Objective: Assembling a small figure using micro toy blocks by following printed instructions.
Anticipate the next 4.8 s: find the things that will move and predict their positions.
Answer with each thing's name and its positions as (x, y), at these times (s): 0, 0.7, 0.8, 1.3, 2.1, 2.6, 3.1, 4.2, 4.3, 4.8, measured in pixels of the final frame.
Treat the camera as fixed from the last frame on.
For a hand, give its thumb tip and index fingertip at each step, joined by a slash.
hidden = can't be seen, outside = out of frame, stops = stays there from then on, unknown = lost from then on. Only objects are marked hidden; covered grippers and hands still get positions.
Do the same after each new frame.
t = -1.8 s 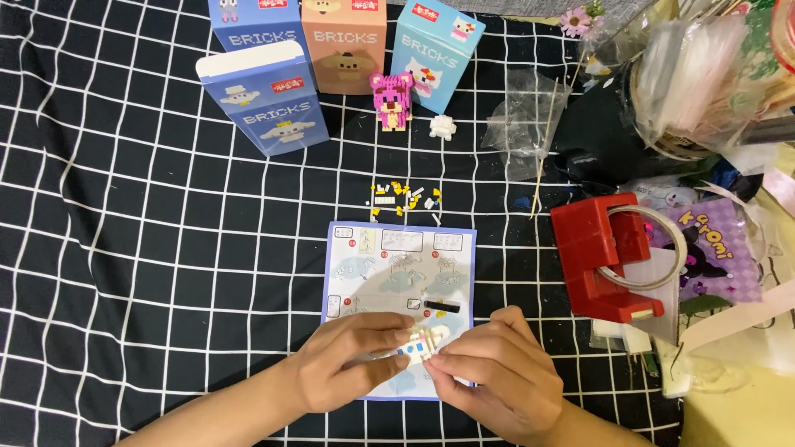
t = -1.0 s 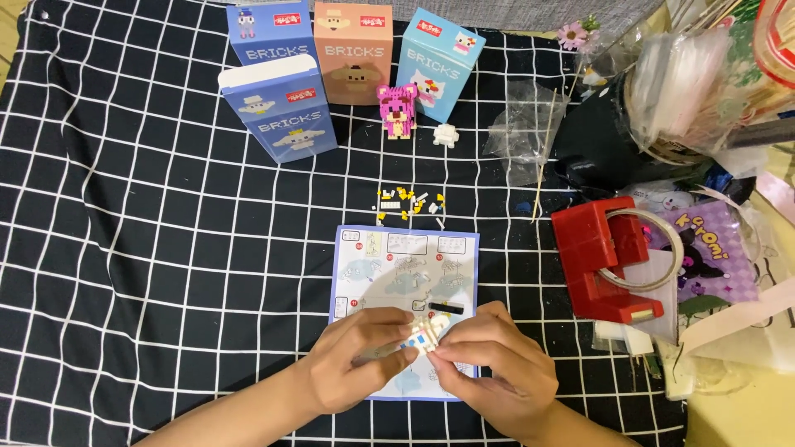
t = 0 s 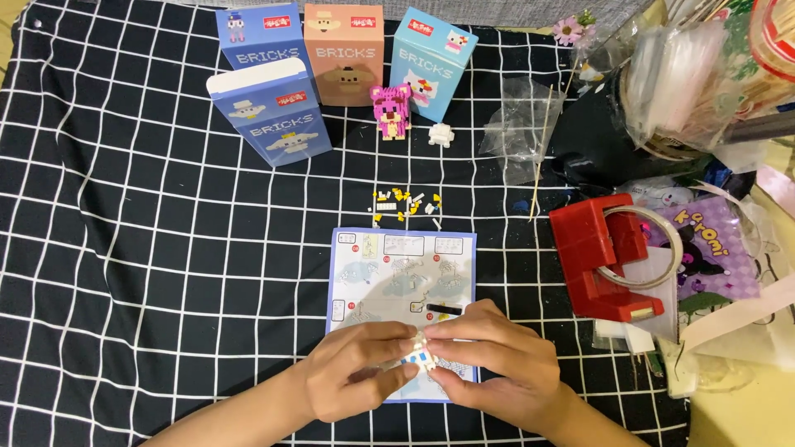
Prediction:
left hand: (411, 367)/(405, 367) (407, 369)/(404, 371) (409, 367)/(404, 360) (410, 362)/(401, 369) (412, 367)/(396, 379) (411, 375)/(404, 370) (414, 371)/(412, 366) (418, 375)/(400, 388) (416, 376)/(399, 388) (412, 383)/(401, 390)
right hand: (425, 371)/(434, 351) (428, 373)/(436, 354) (427, 372)/(438, 348) (425, 359)/(437, 364) (425, 371)/(446, 372) (434, 382)/(436, 352) (433, 377)/(443, 349) (426, 375)/(442, 373) (428, 373)/(442, 375) (428, 381)/(442, 383)

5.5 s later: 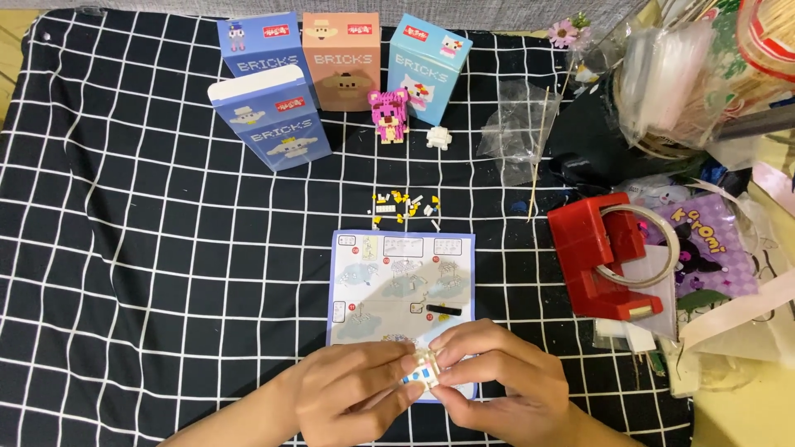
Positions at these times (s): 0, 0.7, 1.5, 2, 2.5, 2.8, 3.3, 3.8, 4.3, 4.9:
white micro-block figure with blue eyes: (421, 371) (420, 376) (420, 353) (414, 331) (410, 334) (405, 333) (405, 336) (411, 348) (413, 348) (426, 344)
left hand: (419, 382)/(394, 395) (419, 388)/(396, 398) (425, 374)/(424, 356) (423, 347)/(422, 333) (421, 350)/(417, 339) (426, 347)/(425, 327) (426, 349)/(423, 333) (423, 359)/(421, 350) (429, 362)/(423, 348) (430, 360)/(440, 326)
right hand: (432, 387)/(444, 381) (430, 391)/(443, 386) (436, 369)/(442, 362) (430, 344)/(435, 341) (424, 356)/(426, 344) (433, 342)/(430, 332) (442, 360)/(433, 345) (423, 363)/(432, 344) (429, 363)/(435, 357) (440, 355)/(447, 332)

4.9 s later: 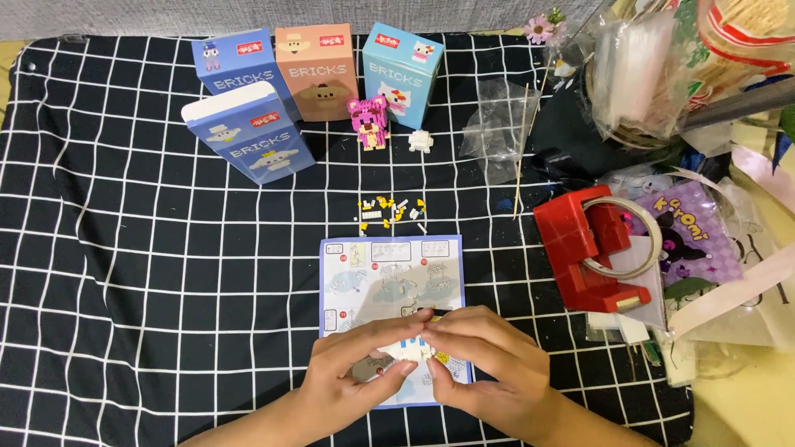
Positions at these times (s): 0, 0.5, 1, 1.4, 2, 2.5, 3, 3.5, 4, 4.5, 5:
white micro-block figure with blue eyes: (409, 348) (381, 309) (386, 334) (392, 341) (391, 343) (393, 343) (396, 344) (394, 343) (379, 325) (386, 325) (386, 326)
black brick separator tool: (436, 312) (436, 312) (426, 324) (417, 330) (407, 334) (403, 334) hidden hidden hidden hidden hidden
left hand: (414, 363)/(422, 329) (387, 329)/(395, 292) (398, 383)/(400, 318) (399, 364)/(394, 333) (400, 363)/(390, 334) (401, 362)/(393, 337) (403, 362)/(394, 338) (402, 362)/(391, 336) (384, 341)/(380, 317) (386, 339)/(392, 317) (392, 349)/(397, 315)
right hand: (424, 357)/(427, 334) (435, 330)/(432, 301) (428, 343)/(413, 313) (420, 335)/(413, 335) (415, 339)/(409, 341) (410, 337)/(414, 349) (404, 340)/(410, 351) (398, 341)/(410, 347) (415, 311)/(407, 302) (410, 329)/(399, 312) (415, 331)/(411, 319)

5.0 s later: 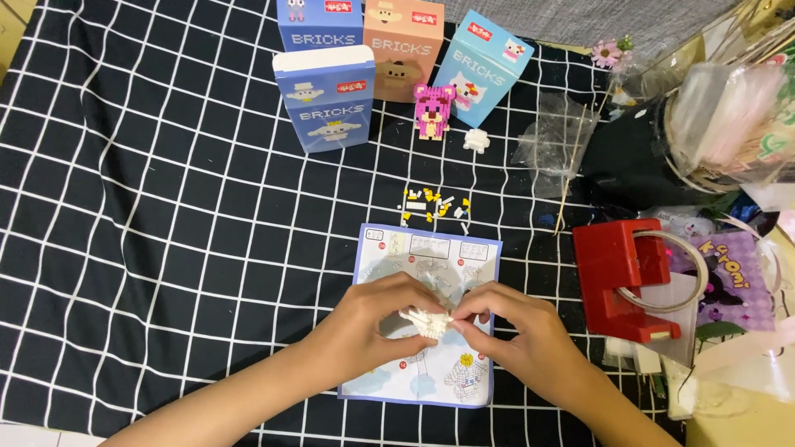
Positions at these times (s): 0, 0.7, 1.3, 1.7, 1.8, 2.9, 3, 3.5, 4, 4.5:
white micro-block figure with blue eyes: (429, 323) (432, 334) (429, 336) (432, 340) (433, 340) (436, 356) (437, 358) (429, 341) stops
left hand: (434, 347)/(446, 314) (441, 362)/(450, 322) (436, 367)/(448, 327) (436, 372)/(451, 327) (436, 372)/(451, 329) (427, 371)/(446, 344) (424, 369)/(445, 346) (425, 357)/(438, 327) (444, 376)/(454, 333) (444, 364)/(454, 327)
right hand: (457, 332)/(454, 320) (459, 340)/(455, 332) (452, 335)/(446, 336) (458, 341)/(453, 339) (459, 340)/(453, 338) (458, 355)/(459, 350) (458, 359)/(460, 352) (457, 348)/(451, 339) (466, 342)/(452, 330) (460, 338)/(452, 330)

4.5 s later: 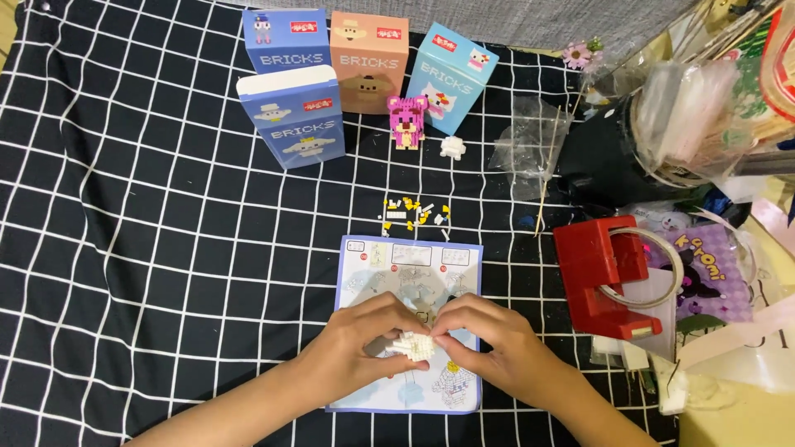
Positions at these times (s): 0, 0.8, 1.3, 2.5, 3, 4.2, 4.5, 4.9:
white micro-block figure with blue eyes: (412, 345) (410, 317) (408, 322) (411, 330) (408, 324) (415, 327) (419, 325) (420, 336)
left hand: (424, 371)/(432, 334) (422, 335)/(434, 293) (418, 337)/(434, 314) (421, 342)/(435, 313) (424, 341)/(434, 308) (428, 348)/(433, 314) (420, 339)/(427, 311) (427, 356)/(429, 326)
right hand: (440, 344)/(432, 337) (435, 334)/(433, 323) (428, 337)/(431, 332) (431, 344)/(433, 337) (436, 341)/(431, 329) (444, 350)/(441, 338) (447, 358)/(455, 349) (447, 358)/(454, 353)

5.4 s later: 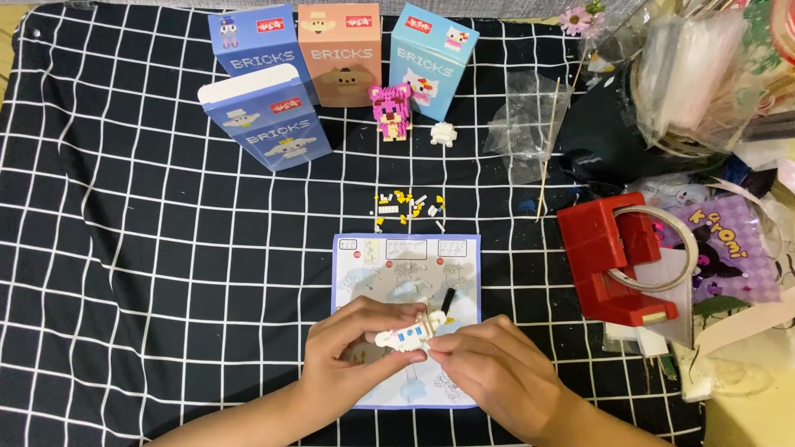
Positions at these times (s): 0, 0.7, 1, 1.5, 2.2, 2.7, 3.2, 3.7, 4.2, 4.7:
white micro-block figure with blue eyes: (409, 335) (411, 344) (409, 342) (409, 335) (409, 329) (408, 335) (404, 352) (402, 357) stops
left hand: (424, 361)/(410, 324) (426, 370)/(415, 334) (423, 370)/(411, 332) (423, 365)/(417, 323) (423, 351)/(420, 315) (425, 357)/(421, 322) (424, 364)/(418, 335) (426, 372)/(415, 340) (422, 371)/(416, 344) (414, 371)/(419, 348)
right hand: (443, 365)/(442, 355) (439, 365)/(444, 360) (436, 360)/(441, 352) (437, 369)/(434, 353) (441, 357)/(439, 339) (440, 351)/(435, 336) (423, 371)/(443, 355) (418, 379)/(436, 348) (417, 379)/(429, 350) (412, 374)/(426, 352)

